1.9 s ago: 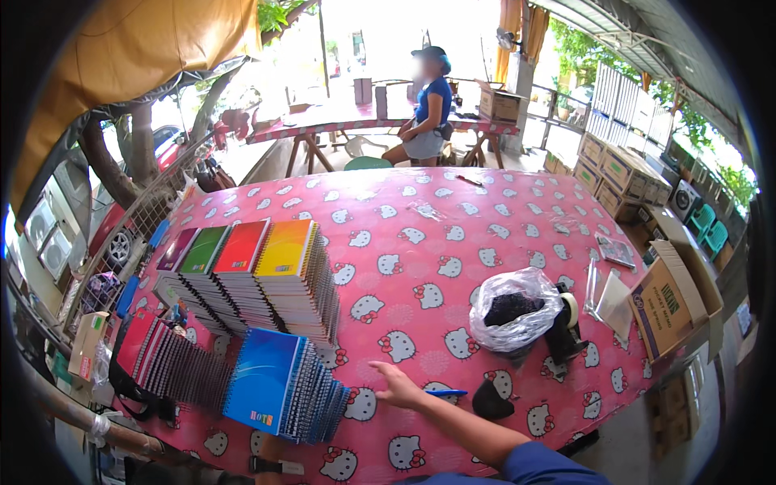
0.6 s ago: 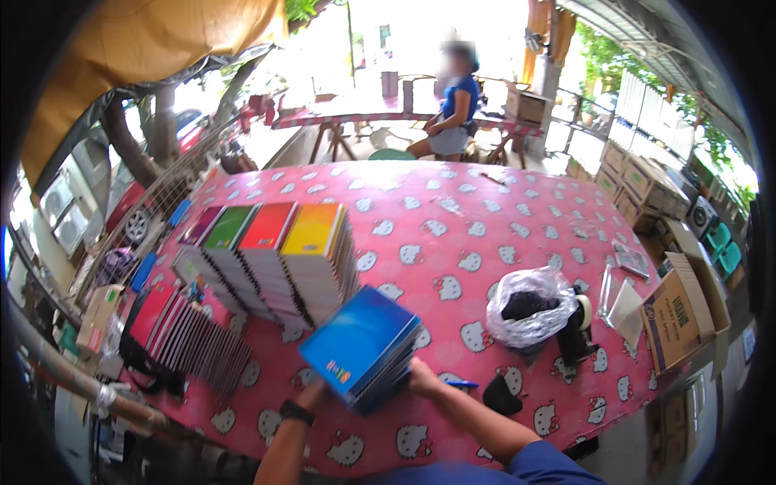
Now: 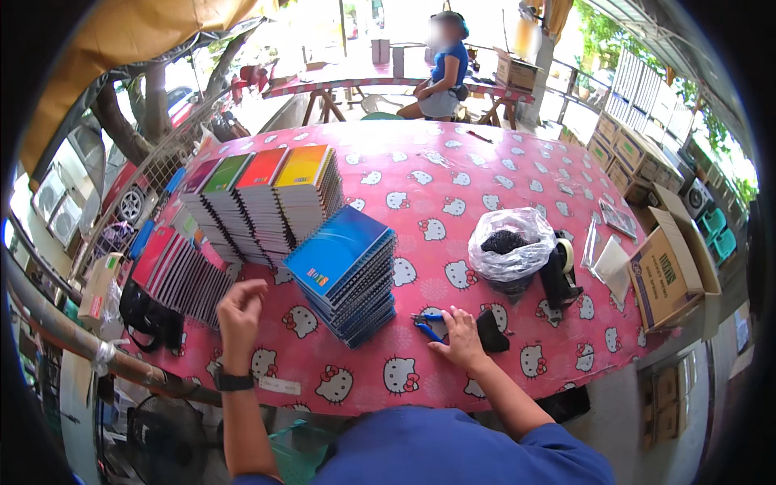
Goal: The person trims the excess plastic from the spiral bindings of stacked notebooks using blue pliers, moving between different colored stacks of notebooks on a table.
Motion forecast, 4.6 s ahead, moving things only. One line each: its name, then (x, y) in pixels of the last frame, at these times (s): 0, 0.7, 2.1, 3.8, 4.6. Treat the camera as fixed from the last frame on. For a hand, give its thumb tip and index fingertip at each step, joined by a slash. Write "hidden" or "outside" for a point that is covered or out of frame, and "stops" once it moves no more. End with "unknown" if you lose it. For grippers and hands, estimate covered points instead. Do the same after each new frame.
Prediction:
stack of blue spiral notebooks: (346, 274) (353, 279) (362, 273) stops
blue-handled pliers: (428, 324) (431, 326) (367, 336) stops
left hand: (257, 293)/(262, 283) (364, 277)/(331, 205) (370, 272)/(346, 201) (364, 275)/(347, 199) (364, 277)/(348, 201)
right hand: (431, 343)/(443, 312) (433, 344)/(445, 315) (384, 336)/(366, 316) (381, 341)/(377, 305) (382, 346)/(379, 308)

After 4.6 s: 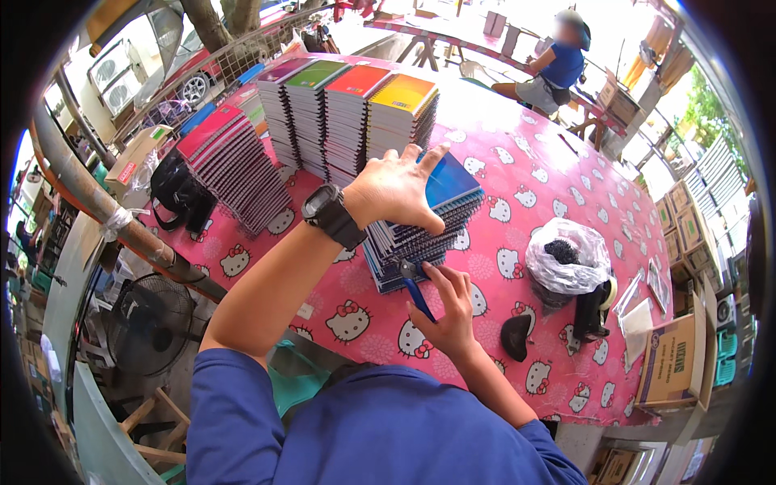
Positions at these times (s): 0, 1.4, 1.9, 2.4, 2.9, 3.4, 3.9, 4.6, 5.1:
stack of blue spiral notebooks: (424, 224) (421, 233) (436, 216) (424, 234) (426, 240) (420, 230) (414, 225) (428, 225) (426, 228)
blue-handled pliers: (417, 289) (429, 319) (428, 320) (430, 320) (442, 317) (438, 314) (437, 305) (412, 291) (406, 298)
left hand: (428, 227)/(439, 145) (455, 234)/(467, 165) (457, 239)/(463, 188) (458, 234)/(468, 189) (473, 225)/(485, 184) (463, 223)/(448, 133) (445, 223)/(429, 147) (444, 221)/(441, 139) (447, 222)/(440, 143)
right hand: (415, 304)/(430, 265) (424, 335)/(436, 308) (427, 338)/(439, 312) (427, 336)/(439, 311) (436, 330)/(442, 306) (430, 331)/(441, 297) (436, 317)/(436, 297) (408, 303)/(417, 270) (408, 303)/(397, 286)

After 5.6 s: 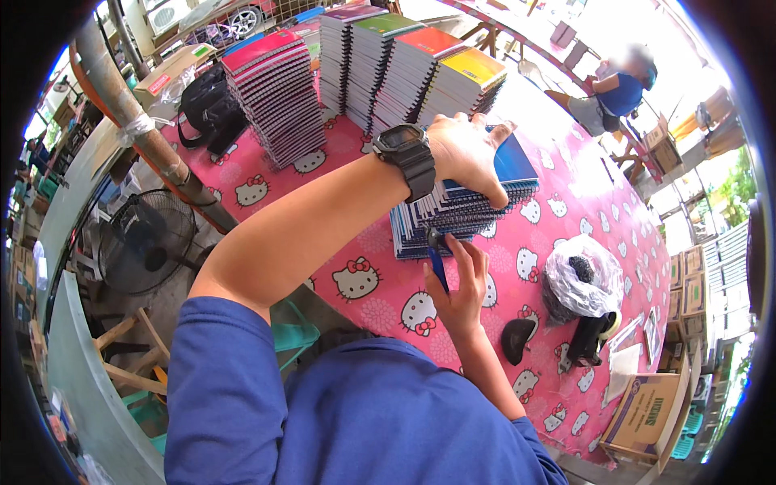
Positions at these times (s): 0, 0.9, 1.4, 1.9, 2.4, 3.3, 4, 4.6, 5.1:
blue-handled pliers: (438, 257) (436, 272) (430, 270) (428, 267) (428, 271) (421, 274) (419, 273) (436, 294) (435, 295)
right hand: (429, 269)/(451, 236) (426, 275)/(436, 246) (433, 272)/(433, 251) (425, 274)/(443, 243) (424, 279)/(441, 250) (416, 280)/(435, 252) (413, 279)/(432, 253) (427, 304)/(447, 282) (426, 312)/(451, 293)

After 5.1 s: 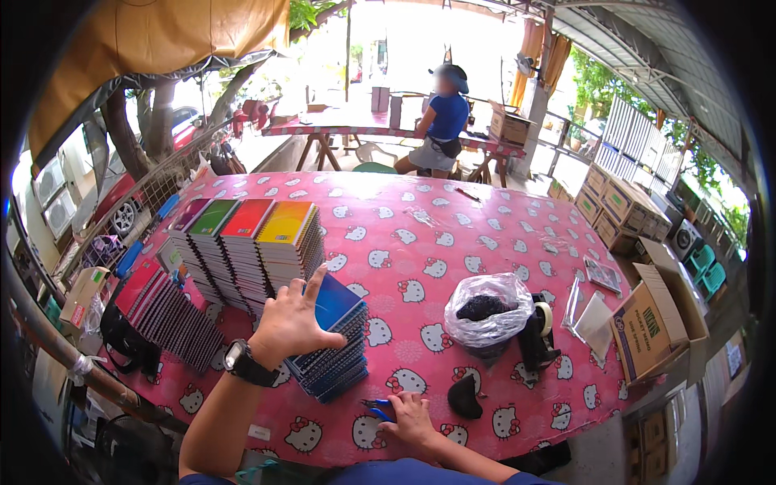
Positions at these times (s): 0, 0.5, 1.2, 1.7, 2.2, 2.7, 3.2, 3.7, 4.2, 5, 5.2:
blue-handled pliers: (380, 409) (387, 402) (426, 375) (349, 406) stops
left hand: (341, 343)/(320, 266) (344, 347)/(332, 267) (351, 329)/(331, 262) stops
right hand: (381, 425)/(392, 399) (391, 406)/(387, 404) (429, 380)/(427, 366) (349, 418)/(350, 392) (348, 410)/(350, 387) (346, 416)/(347, 389) (348, 416)/(350, 391) (350, 407)/(346, 402) (346, 417)/(349, 400) (350, 411)/(350, 408) (350, 415)/(352, 390)

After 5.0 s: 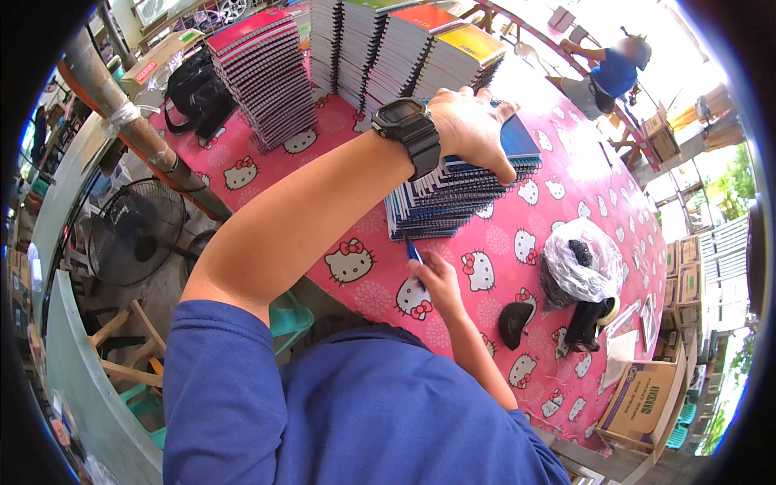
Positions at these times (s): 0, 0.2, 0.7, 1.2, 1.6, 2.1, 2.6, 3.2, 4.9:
right hand: (411, 264)/(410, 259) (406, 267)/(427, 243) (404, 272)/(423, 249) (406, 269)/(424, 248) (404, 273)/(423, 248) (406, 275)/(425, 251) (407, 268)/(410, 263) (401, 277)/(418, 252) (405, 267)/(418, 253)

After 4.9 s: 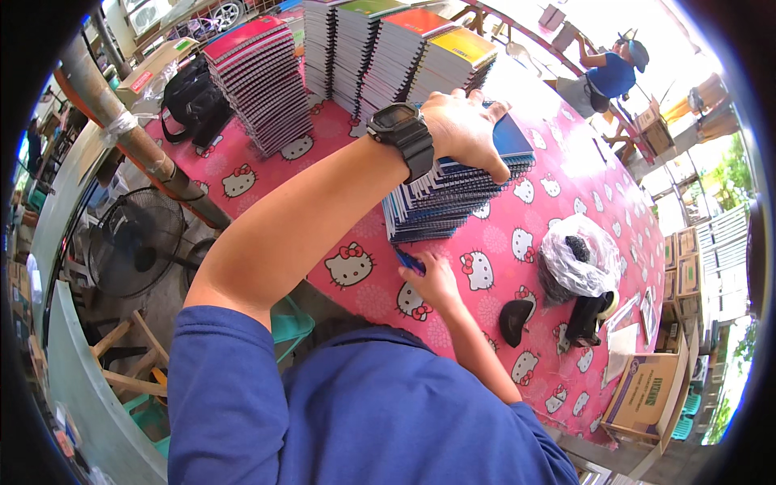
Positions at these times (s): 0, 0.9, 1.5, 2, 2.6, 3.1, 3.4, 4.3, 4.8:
stack of blue spiral notebooks: (458, 182) (451, 180) (403, 200) (450, 221) (550, 182) (552, 172) stops
blue-handled pliers: (409, 259) (417, 272) (473, 301) (480, 304) (480, 304) (480, 304) (473, 305) (302, 149) (312, 151)
stack of pink spiral notebooks: (258, 84) (258, 84) (258, 84) (258, 84) (258, 84) (258, 84) (258, 84) (268, 93) (282, 117)
left hand: (495, 177)/(499, 103) (528, 160)/(499, 80) (353, 226)/(369, 208) (380, 252)/(395, 232) (481, 225)/(485, 193) (430, 233)/(436, 217) (343, 233)/(344, 220) (245, 102)/(263, 112) (264, 138)/(279, 136)
right hand: (403, 269)/(416, 254) (409, 259)/(409, 269) (453, 306)/(479, 288) (462, 252)/(456, 250) (512, 236)/(517, 220) (453, 297)/(488, 277) (454, 336)/(485, 307) (305, 147)/(305, 159) (298, 164)/(313, 169)

